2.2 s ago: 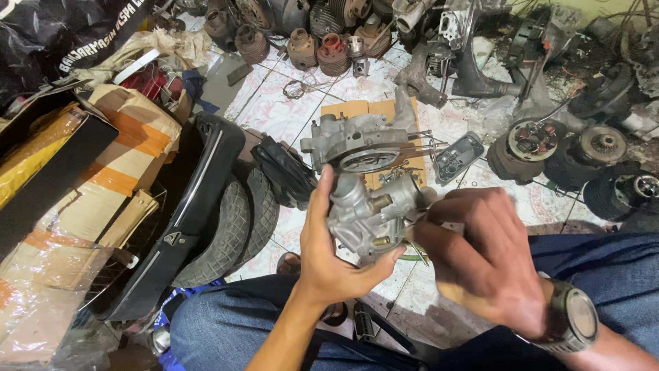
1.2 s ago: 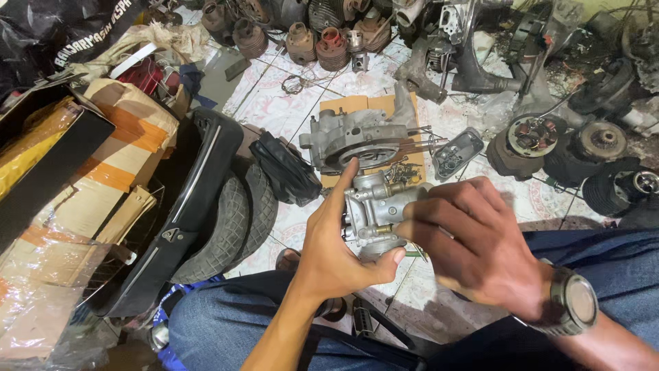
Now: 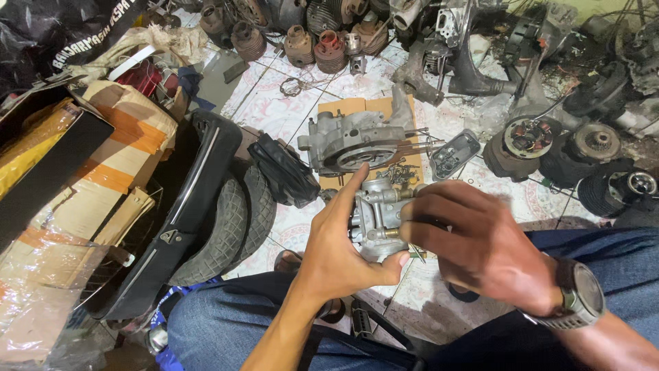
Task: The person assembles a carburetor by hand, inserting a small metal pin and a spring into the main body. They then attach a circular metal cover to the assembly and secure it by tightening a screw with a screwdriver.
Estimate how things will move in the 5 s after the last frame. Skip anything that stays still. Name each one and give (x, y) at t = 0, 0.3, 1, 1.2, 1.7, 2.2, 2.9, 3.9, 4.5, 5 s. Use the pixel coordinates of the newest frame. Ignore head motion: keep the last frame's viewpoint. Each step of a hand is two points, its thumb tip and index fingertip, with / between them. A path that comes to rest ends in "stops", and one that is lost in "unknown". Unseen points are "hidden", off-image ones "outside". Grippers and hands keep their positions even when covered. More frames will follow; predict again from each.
silver carburetor body: (381, 218) (382, 221) (383, 222) (384, 222) (384, 224) (384, 223) (384, 225) (359, 213) (366, 210) (358, 211)
flat metal blade tool: hidden hidden hidden hidden hidden hidden hidden (416, 256) (407, 250) (398, 246)
left hand: (401, 262)/(363, 169) (402, 263)/(365, 172) (402, 264)/(370, 174) (401, 265)/(369, 175) (403, 270)/(371, 176) (400, 267)/(371, 175) (400, 270)/(372, 177) (382, 234)/(332, 228) (399, 235)/(338, 212) (400, 235)/(332, 230)
right hand: (424, 242)/(408, 233) (420, 260)/(411, 234) (433, 281)/(415, 238) (442, 287)/(415, 240) (426, 274)/(414, 245) (423, 262)/(413, 240) (444, 290)/(413, 249) (406, 244)/(416, 239) (407, 234)/(428, 239) (402, 235)/(425, 246)

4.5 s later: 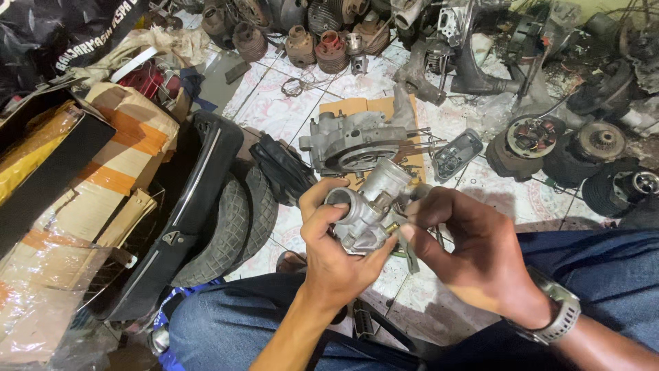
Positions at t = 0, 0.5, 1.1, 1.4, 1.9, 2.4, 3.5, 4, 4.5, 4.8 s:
silver carburetor body: (367, 211) (359, 213) (360, 216) (363, 224) (364, 222) (371, 209) (372, 199) (379, 200) (370, 198) (367, 198)
flat metal blade tool: (409, 251) (400, 248) (425, 238) (422, 254) (423, 251) (417, 247) (423, 222) (423, 227) (426, 217) (420, 218)
left hand: (401, 237)/(339, 214) (401, 236)/(332, 232) (410, 241)/(328, 234) (412, 247)/(328, 233) (411, 248)/(328, 227) (404, 248)/(332, 203) (396, 223)/(342, 189) (399, 230)/(353, 191) (397, 222)/(337, 186) (396, 222)/(335, 183)
right hand: (409, 236)/(430, 241) (404, 237)/(427, 248) (433, 229)/(452, 226) (427, 246)/(439, 246) (428, 248)/(437, 243) (401, 255)/(394, 246) (415, 223)/(408, 222) (404, 235)/(399, 235) (400, 224)/(400, 213) (394, 223)/(394, 216)

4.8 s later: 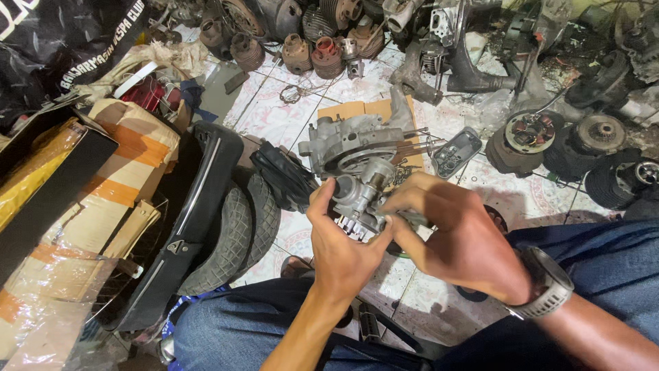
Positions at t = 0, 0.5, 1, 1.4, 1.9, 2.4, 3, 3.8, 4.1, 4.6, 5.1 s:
silver carburetor body: (360, 200) (368, 199) (363, 195) (364, 196) (368, 198) (377, 201) (373, 199) (369, 196) (367, 189) (301, 193) (285, 194)
flat metal blade tool: (410, 217) (407, 223) (429, 215) (420, 217) (429, 216) (428, 216) (427, 215) (422, 219) (417, 214) (388, 188) (399, 238)
left hand: (391, 223)/(328, 187) (387, 221)/(344, 188) (393, 228)/(325, 180) (394, 226)/(331, 182) (396, 227)/(335, 182) (399, 228)/(351, 187) (400, 226)/(340, 180) (395, 221)/(342, 178) (396, 222)/(338, 172) (292, 195)/(297, 185) (266, 194)/(287, 186)
right hand: (385, 224)/(385, 217) (386, 227)/(382, 219) (405, 219)/(399, 218) (388, 223)/(387, 215) (411, 226)/(405, 217) (395, 230)/(387, 224) (401, 224)/(393, 213) (400, 225)/(396, 214) (409, 219)/(406, 222) (401, 198)/(398, 197) (402, 271)/(405, 272)

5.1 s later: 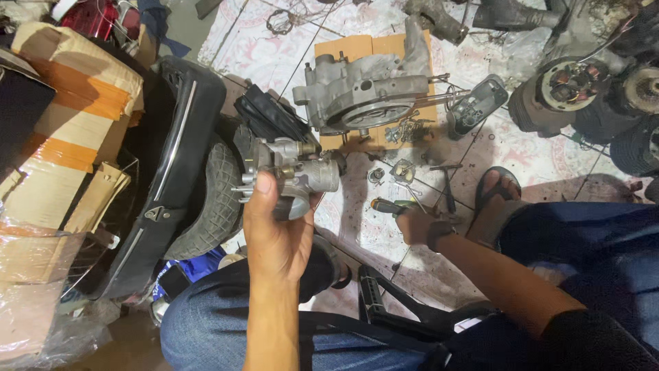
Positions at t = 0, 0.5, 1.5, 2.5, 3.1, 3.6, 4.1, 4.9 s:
silver carburetor body: (290, 177) (300, 177) (296, 185) (351, 210) (352, 209) (354, 189) (356, 193) (369, 201)
flat metal blade tool: (412, 210) (413, 244) stops
cylindrical throttle slide with needle: hidden hidden hidden (465, 153) (454, 166) (459, 175) (467, 203) (447, 247)
left hand: (264, 180)/(292, 166) (313, 173)/(270, 170) (347, 203)/(273, 150) (389, 220)/(321, 170) (390, 224)/(315, 163) (345, 197)/(329, 174) (324, 196)/(368, 168) (340, 198)/(382, 176)
right hand: (404, 235)/(406, 235) (398, 195)/(396, 184) (373, 177)/(377, 151) (477, 176)/(468, 166) (469, 181)/(453, 175) (474, 203)/(478, 165) (478, 236)/(481, 214) (465, 286)/(470, 265)

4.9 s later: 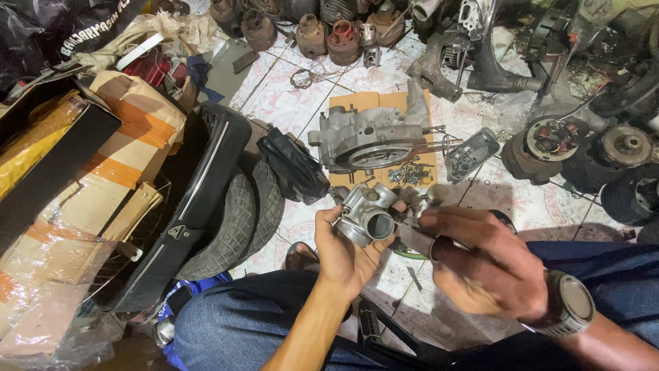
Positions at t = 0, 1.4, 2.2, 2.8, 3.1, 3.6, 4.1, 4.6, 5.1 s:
silver carburetor body: (366, 215) (358, 217) (365, 219) (375, 222) (328, 200) (284, 197) (296, 196) (316, 199) (331, 201)
cylindrical throttle slide with needle: (418, 240) (402, 243) (405, 244) hidden hidden hidden hidden hidden hidden
round dark carburetor cap: hidden hidden hidden hidden (375, 209) (375, 209) (375, 209) (379, 203) (372, 181)
left hand: (341, 211)/(377, 196) (330, 230)/(337, 204) (336, 230)/(345, 209) (346, 224)/(369, 206) (303, 210)/(343, 181) (256, 211)/(282, 179) (269, 205)/(299, 179) (290, 206)/(316, 185) (307, 204)/(332, 188)
right hand: (432, 271)/(435, 254) (418, 263)/(413, 252) (410, 261)/(413, 259) (404, 261)/(399, 246) (442, 179)/(428, 168) (391, 216)/(390, 212) (378, 211)/(377, 214) (380, 205)/(384, 201) (372, 197)/(373, 180)

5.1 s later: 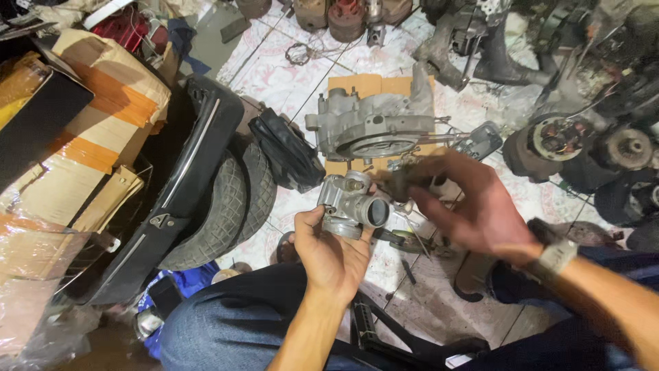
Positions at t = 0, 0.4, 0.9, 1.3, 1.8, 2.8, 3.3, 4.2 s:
silver carburetor body: (351, 204) (364, 210) (368, 215) (370, 213) (371, 213) (377, 213) stops
round dark carburetor cap: (399, 184) (402, 220) (414, 226) (415, 222) (417, 218) stops
left hand: (324, 208)/(351, 189) (338, 217)/(364, 194) (345, 218)/(366, 203) (344, 222)/(360, 199) (348, 223)/(358, 202) (354, 224)/(363, 207) (354, 223)/(362, 204) (355, 223)/(369, 205)
right hand: (399, 202)/(401, 183) (414, 235)/(418, 221) (419, 238)/(419, 232) (419, 230)/(420, 227) (422, 227)/(430, 225) (422, 236)/(437, 233) (424, 232)/(430, 231) (419, 260)/(417, 212)

